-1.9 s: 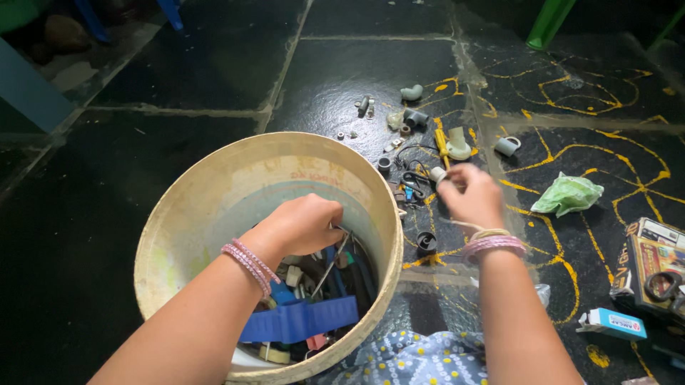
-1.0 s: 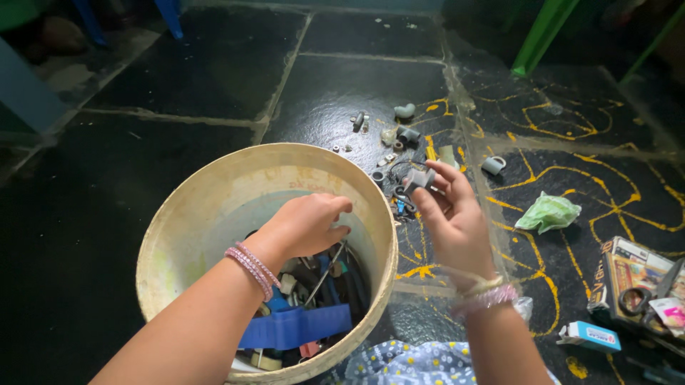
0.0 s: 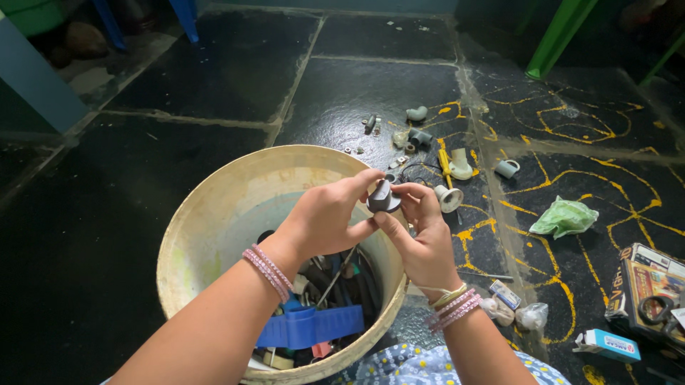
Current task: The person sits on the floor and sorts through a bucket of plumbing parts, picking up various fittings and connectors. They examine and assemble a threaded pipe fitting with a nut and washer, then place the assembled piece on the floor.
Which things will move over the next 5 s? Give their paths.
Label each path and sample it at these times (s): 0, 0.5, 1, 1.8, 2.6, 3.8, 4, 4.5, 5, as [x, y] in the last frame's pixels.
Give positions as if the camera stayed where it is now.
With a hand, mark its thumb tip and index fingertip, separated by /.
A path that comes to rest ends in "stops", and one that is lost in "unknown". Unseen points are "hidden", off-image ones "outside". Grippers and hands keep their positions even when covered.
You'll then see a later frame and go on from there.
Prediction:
cream plastic bucket: [283, 264] [283, 264] [278, 260] [277, 250] [256, 261] stops
dark gray pipe connector: [382, 197] [365, 200] hidden hidden hidden hidden hidden hidden hidden
small blue plastic piece: hidden hidden hidden [406, 208] [406, 208] hidden hidden [441, 262] [441, 260]
small white and blue glue tube: hidden hidden hidden [406, 222] [406, 222] hidden hidden [431, 265] [432, 267]
flat brown block: hidden hidden hidden [487, 207] hidden hidden [420, 207] [419, 222] [419, 222]
left hand: [378, 220]/[383, 174] [374, 209]/[356, 201] [340, 260]/[320, 240] [326, 233]/[308, 213] [333, 219]/[319, 205] [345, 225]/[337, 208] [341, 228]/[331, 212] [331, 237]/[322, 222] [327, 237]/[321, 222]
right hand: [381, 218]/[394, 191] [384, 211]/[389, 184] [411, 208]/[425, 178] [433, 219]/[430, 193] [431, 201]/[435, 192] [395, 228]/[396, 213] [409, 240]/[405, 224] [463, 269]/[445, 255] [450, 266]/[448, 253]

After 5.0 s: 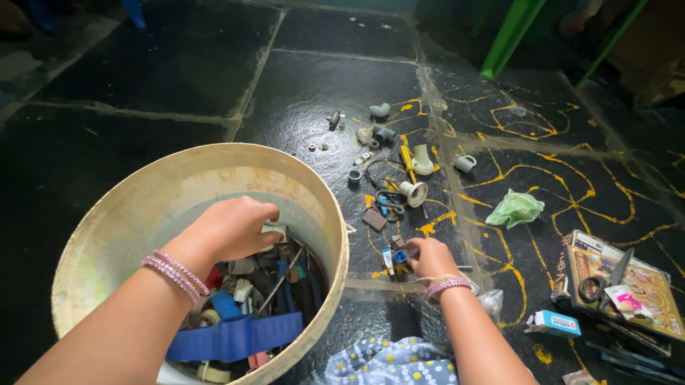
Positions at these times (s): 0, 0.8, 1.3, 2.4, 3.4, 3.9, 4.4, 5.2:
small blue plastic piece: [399, 256] [402, 238] [322, 210] hidden hidden hidden hidden hidden
left hand: [278, 240]/[272, 224] [284, 236]/[278, 220] [303, 237]/[311, 183] [280, 261]/[263, 247] [282, 259]/[271, 242] [284, 259]/[274, 241] [284, 259]/[275, 240] [287, 248]/[280, 234]
right hand: [408, 260]/[406, 248] [406, 238]/[401, 233] [325, 222]/[333, 198] [419, 238]/[420, 233] [405, 269]/[406, 255] [410, 262]/[410, 254] [398, 257]/[406, 255] [412, 213]/[407, 217]

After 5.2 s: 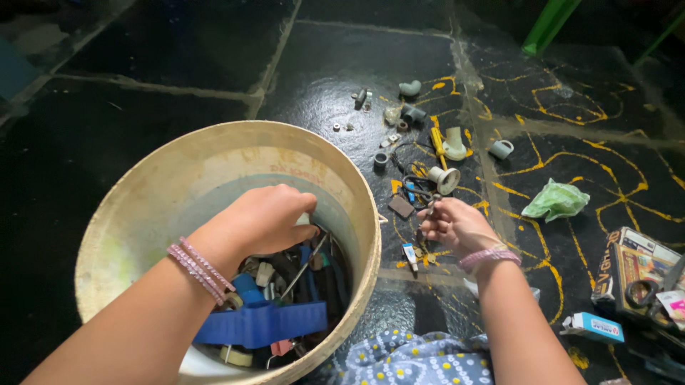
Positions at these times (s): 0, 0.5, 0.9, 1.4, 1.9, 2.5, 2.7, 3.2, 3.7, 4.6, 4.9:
small threaded metal bolt with nut: [431, 207] [450, 191] [516, 194] [493, 189] [490, 190] [485, 192] [484, 194] [478, 195] [484, 189] [483, 194] [476, 193]
left hand: [311, 234]/[303, 219] [406, 202]/[401, 176] [505, 204]/[500, 186] [484, 194]/[482, 192] [475, 194]/[478, 182] [471, 193]/[478, 180] [469, 194]/[478, 181] [468, 195]/[474, 182] [469, 190]/[477, 175] [480, 190]/[482, 181] [465, 185]/[467, 184]
right hand: [441, 202]/[435, 207] [464, 204]/[460, 186] [514, 209]/[531, 190] [503, 199]/[514, 181] [497, 196]/[500, 186] [496, 197]/[495, 186] [504, 194]/[485, 189] [484, 206]/[490, 193] [501, 196]/[498, 178] [489, 196]/[493, 185] [477, 200]/[486, 184]

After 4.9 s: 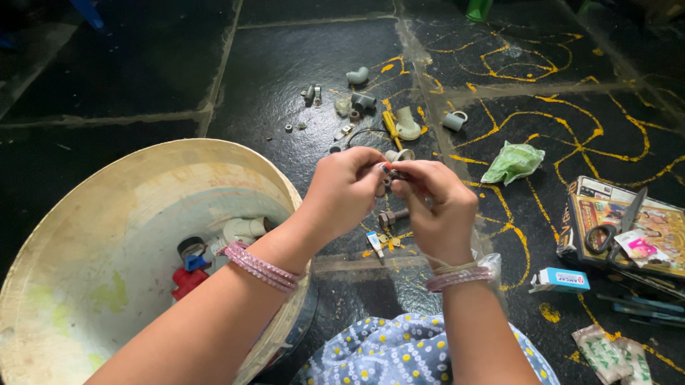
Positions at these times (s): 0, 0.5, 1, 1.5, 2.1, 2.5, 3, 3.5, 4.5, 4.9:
left hand: [382, 167]/[387, 165] [383, 171]/[388, 169] [381, 173]/[388, 167] [382, 173]/[388, 169] [381, 171]/[389, 162] [373, 178]/[376, 173] [371, 180]/[374, 174] [382, 175]/[386, 169] [385, 167]/[391, 172] [383, 168]/[389, 173]

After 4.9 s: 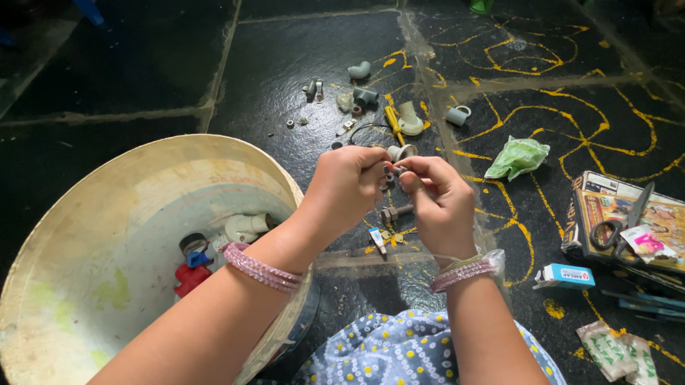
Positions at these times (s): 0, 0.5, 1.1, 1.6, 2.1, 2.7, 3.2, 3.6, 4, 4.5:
small threaded metal bolt with nut: [396, 170] [404, 180] [395, 177] [397, 174] [391, 175] [386, 175] [384, 178] [380, 179] [379, 169] [376, 161]
left hand: [385, 166]/[390, 171] [389, 177]/[405, 164] [391, 170]/[397, 165] [387, 169]/[393, 163] [384, 169]/[388, 165] [375, 162]/[377, 165] [375, 166]/[374, 169] [372, 169]/[373, 172] [371, 162]/[373, 163] [367, 160]/[369, 159]
right hand: [402, 171]/[400, 164] [420, 167]/[399, 186] [394, 183]/[396, 170] [398, 183]/[394, 169] [399, 176]/[391, 171] [397, 176]/[397, 159] [398, 175]/[385, 172] [393, 179]/[381, 178] [425, 161]/[412, 154] [506, 167]/[491, 167]

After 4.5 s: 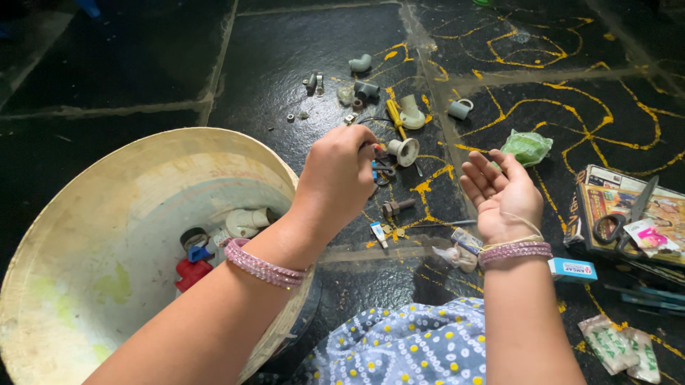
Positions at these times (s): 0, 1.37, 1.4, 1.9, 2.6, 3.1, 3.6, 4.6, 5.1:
white flanged fitting: [404, 151] [404, 151] [404, 151] [404, 151] [404, 151] [404, 151] [404, 151] [404, 151] [396, 128]
small threaded metal bolt with nut: [378, 149] [318, 101] [298, 111] hidden hidden hidden hidden hidden hidden
cream plastic elbow fitting: [411, 113] [411, 113] [411, 113] [411, 113] [411, 113] [411, 113] [411, 113] [411, 113] [399, 95]
flat metal bracket: [350, 119] [350, 119] [350, 119] [350, 119] [350, 119] [350, 119] [350, 119] [358, 95] [363, 165]
small brown ring nut: [358, 104] [358, 104] [358, 104] [358, 104] [358, 104] [358, 104] [358, 104] [372, 67] hidden
left hand: [369, 148]/[371, 146] [303, 95]/[305, 93] [289, 106]/[290, 104] [217, 241]/[222, 239] [249, 265]/[254, 261] [261, 266]/[263, 259] [278, 263]/[271, 241] [316, 173]/[325, 163] [323, 189]/[320, 164]
right hand: [511, 156]/[495, 156] [479, 162]/[466, 162] [479, 162]/[466, 162] [464, 163]/[454, 165] [455, 167]/[448, 167] [452, 168]/[446, 168] [426, 168]/[422, 170] [357, 100]/[360, 83] [369, 164]/[369, 155]

